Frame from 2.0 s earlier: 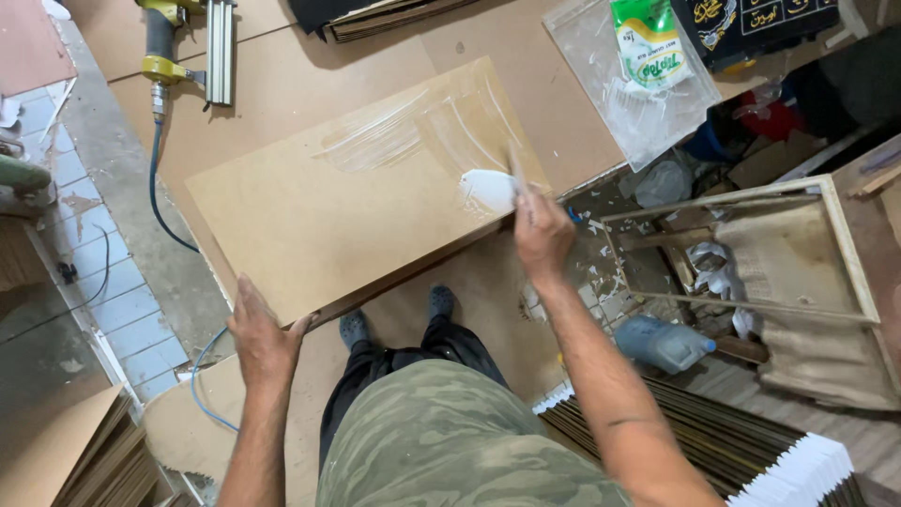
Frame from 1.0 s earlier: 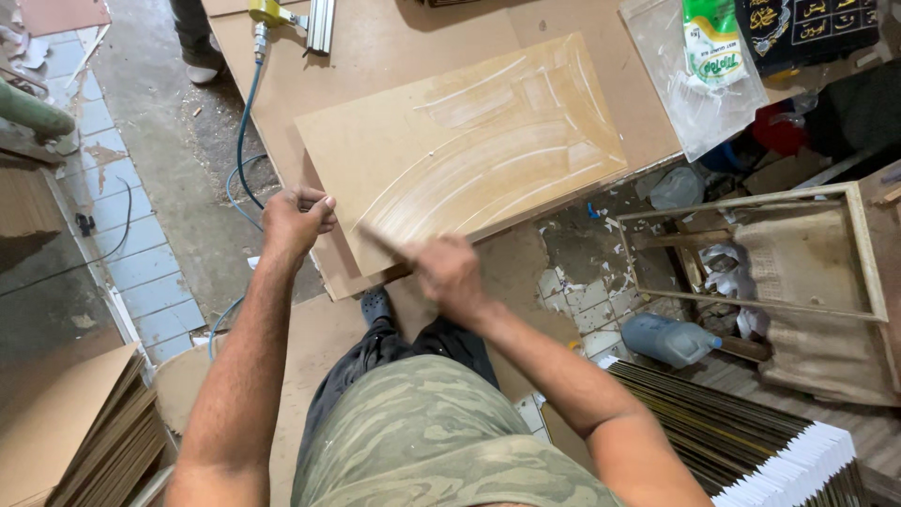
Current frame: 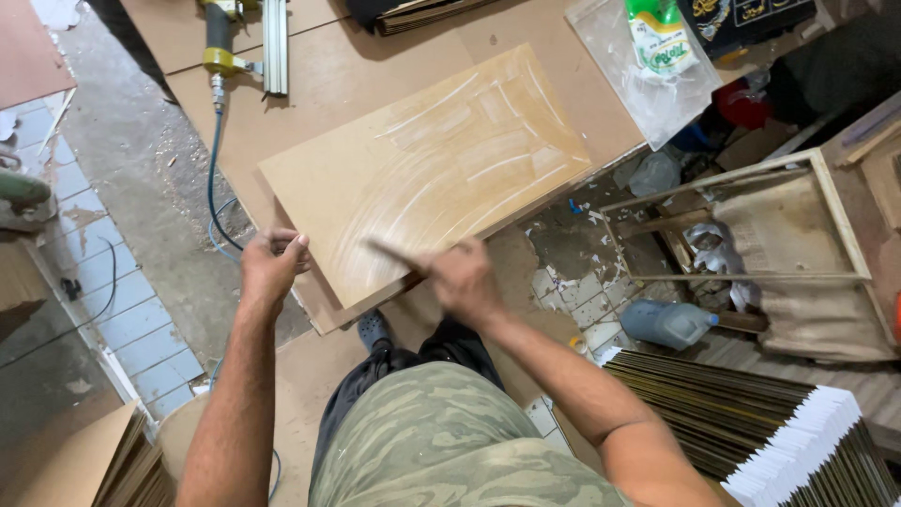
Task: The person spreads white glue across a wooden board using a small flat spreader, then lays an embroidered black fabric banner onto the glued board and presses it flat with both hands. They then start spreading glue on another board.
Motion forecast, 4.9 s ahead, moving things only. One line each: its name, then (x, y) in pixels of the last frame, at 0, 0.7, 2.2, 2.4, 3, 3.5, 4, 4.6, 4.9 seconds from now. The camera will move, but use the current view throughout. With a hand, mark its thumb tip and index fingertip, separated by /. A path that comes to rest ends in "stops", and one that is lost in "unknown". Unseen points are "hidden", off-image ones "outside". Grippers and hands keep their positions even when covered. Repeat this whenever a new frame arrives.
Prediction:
small flat brown glue spreader: (394, 253) (549, 203) (546, 212) (509, 266) (461, 299) (451, 304) (604, 245) (607, 149) (578, 141)
thin rectangular wooden board: (425, 172) (444, 173) (451, 119) (442, 132) (437, 135) (437, 130) (490, 173) (462, 166) (428, 176)
left hand: (308, 230)/(302, 231) (328, 212)/(319, 222) (421, 243)/(415, 207) (417, 246)/(408, 214) (404, 243)/(407, 216) (387, 245)/(405, 215) (482, 277)/(468, 232) (410, 284)/(358, 244) (394, 293)/(327, 265)
right hand: (439, 269)/(425, 261) (565, 220)/(557, 222) (567, 244)/(562, 221) (528, 285)/(511, 269) (490, 309)/(482, 301) (480, 321)/(477, 311) (615, 266)/(607, 257) (623, 161)/(611, 157) (598, 147)/(585, 148)

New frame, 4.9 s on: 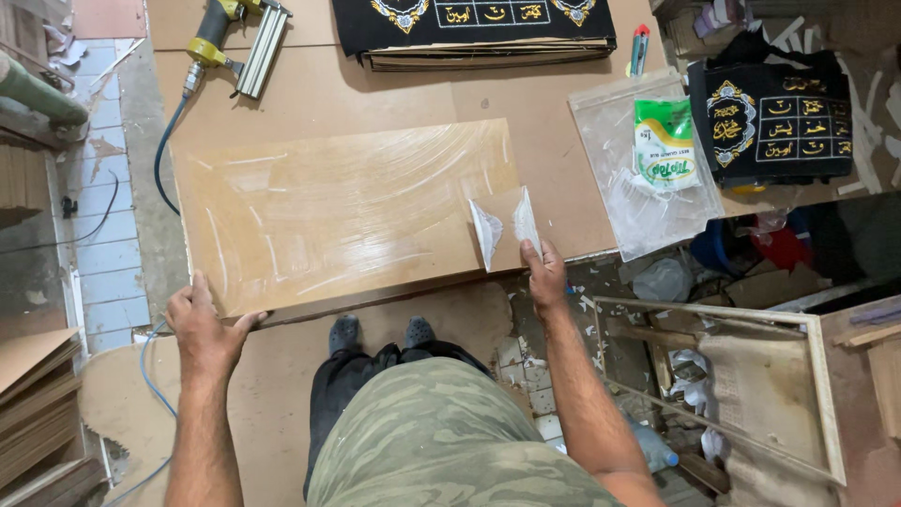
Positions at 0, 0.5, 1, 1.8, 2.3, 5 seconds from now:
small flat brown glue spreader: (504, 228) (470, 261) (424, 281) (544, 252) (587, 231) (587, 231)
black embroidered fabric banner: (779, 124) (779, 124) (779, 124) (779, 124) (779, 124) (882, 101)
left hand: (265, 318)/(197, 269) (268, 318)/(199, 275) (263, 319)/(198, 274) (243, 324)/(214, 294) (250, 320)/(224, 301) unknown
right hand: (528, 241)/(518, 237) (497, 281)/(482, 267) (448, 304)/(439, 292) (553, 265)/(558, 257) (538, 252)/(560, 233) (794, 81)/(790, 95)

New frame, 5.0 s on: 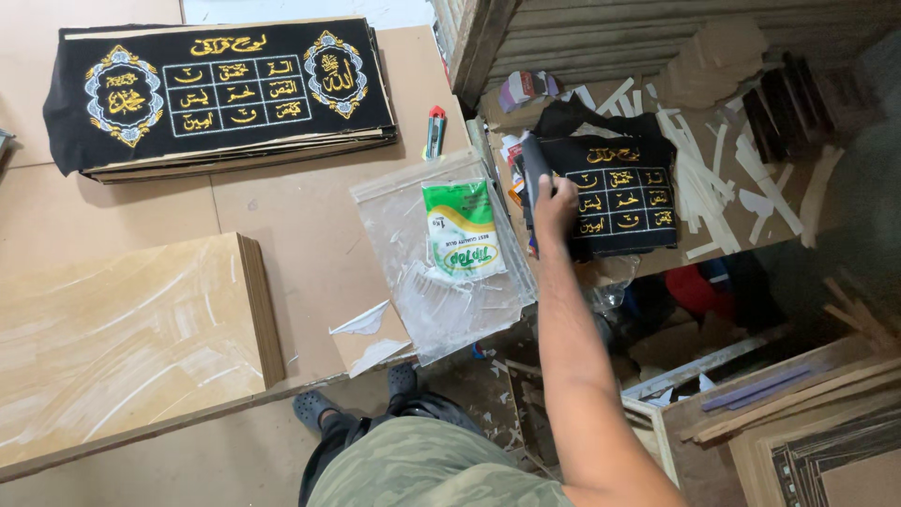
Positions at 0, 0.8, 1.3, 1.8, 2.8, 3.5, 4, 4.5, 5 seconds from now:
black embroidered fabric banner: (608, 194) (495, 395) (312, 438) outside (2, 376) (13, 367) (8, 366) (32, 363) (70, 348)
right hand: (545, 168)/(551, 180) (469, 414)/(503, 383) (491, 375)/(492, 363) (380, 374)/(369, 365) (199, 243)/(207, 241) (210, 238)/(220, 238) (207, 235)/(230, 234) (251, 344)/(263, 341) (278, 341)/(287, 338)

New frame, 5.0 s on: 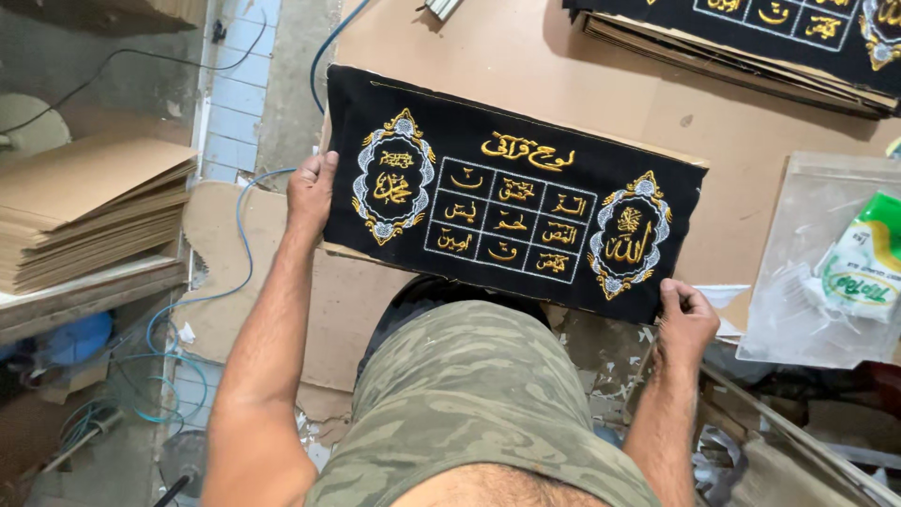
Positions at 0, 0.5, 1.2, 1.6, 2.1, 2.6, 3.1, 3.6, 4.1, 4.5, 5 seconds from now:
black embroidered fabric banner: (510, 201) (497, 207) (494, 208) (503, 208) (508, 197) (499, 203) (492, 205) (493, 208) (502, 195) (497, 193) (482, 196)
left hand: (332, 152)/(342, 168) (363, 80)/(350, 77) (360, 77)/(360, 76) (345, 77)/(343, 101) (338, 111)/(346, 139) (344, 112)/(357, 131) (346, 113)/(336, 151) (352, 116)/(345, 153) (307, 117)/(335, 160) (329, 161)/(331, 185) (331, 159)/(330, 192)
right hand: (666, 284)/(669, 283) (715, 168)/(723, 163) (708, 164)/(710, 174) (722, 175)/(737, 170) (614, 221)/(683, 179) (592, 206)/(678, 184) (604, 199)/(690, 164) (511, 233)/(578, 175) (626, 225)/(705, 206) (622, 223)/(698, 207) (444, 261)/(456, 190)

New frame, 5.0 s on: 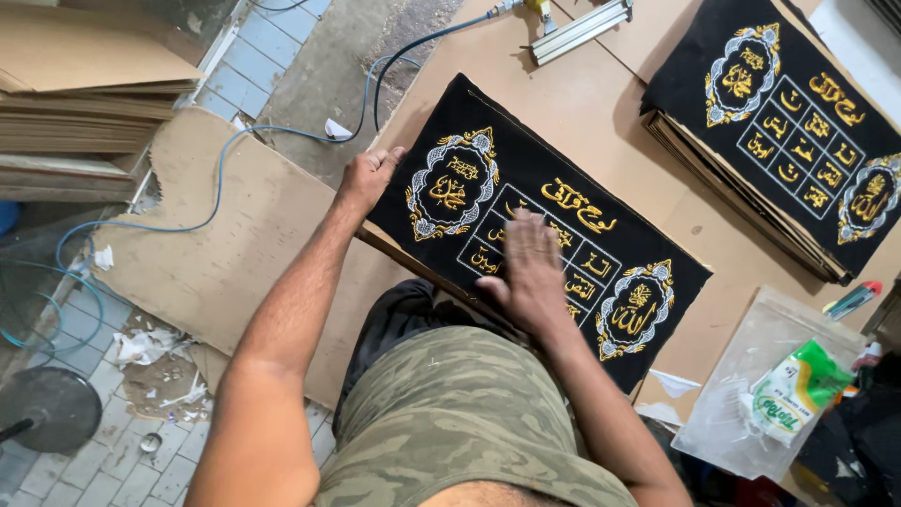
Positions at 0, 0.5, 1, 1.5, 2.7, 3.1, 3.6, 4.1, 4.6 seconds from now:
left hand: (403, 147)/(385, 176) (398, 141)/(384, 165) (399, 145)/(386, 166) (401, 152)/(382, 180) (589, 324)/(605, 281) (636, 419)/(664, 375) (616, 429)/(644, 394) (594, 406)/(618, 382) (540, 294)/(537, 231)
right hand: (479, 280)/(516, 221) (399, 288)/(399, 197) (428, 167)/(471, 90) (662, 265)/(725, 255) (668, 334)/(725, 322) (654, 301)/(708, 265) (657, 298)/(712, 262) (656, 296)/(712, 262) (657, 289)/(705, 258)

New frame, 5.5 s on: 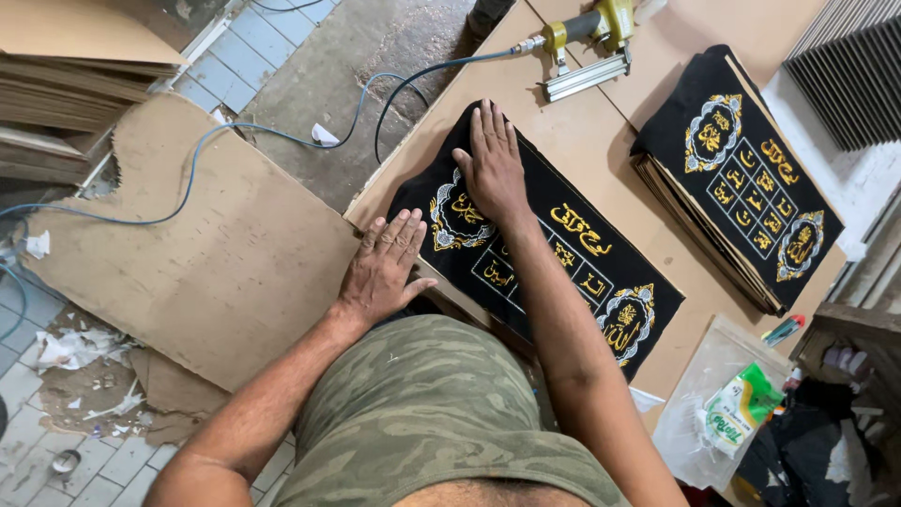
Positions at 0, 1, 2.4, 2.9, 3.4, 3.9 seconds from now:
thin rectangular wooden board: (535, 253) (535, 253) (513, 279) (532, 285) (540, 260) (520, 265)
black embroidered fabric banner: (535, 253) (535, 253) (513, 279) (536, 283) (541, 260) (520, 265)
left hand: (434, 282)/(419, 222) (441, 284)/(424, 220) (478, 335)/(437, 307) (525, 351)/(515, 336) (526, 331)/(519, 320) (508, 336)/(500, 322)
right hand: (455, 147)/(478, 101) (450, 211)/(495, 162) (608, 446)/(648, 424) (680, 478)/(695, 469) (646, 421)/(640, 409) (603, 396)/(612, 392)

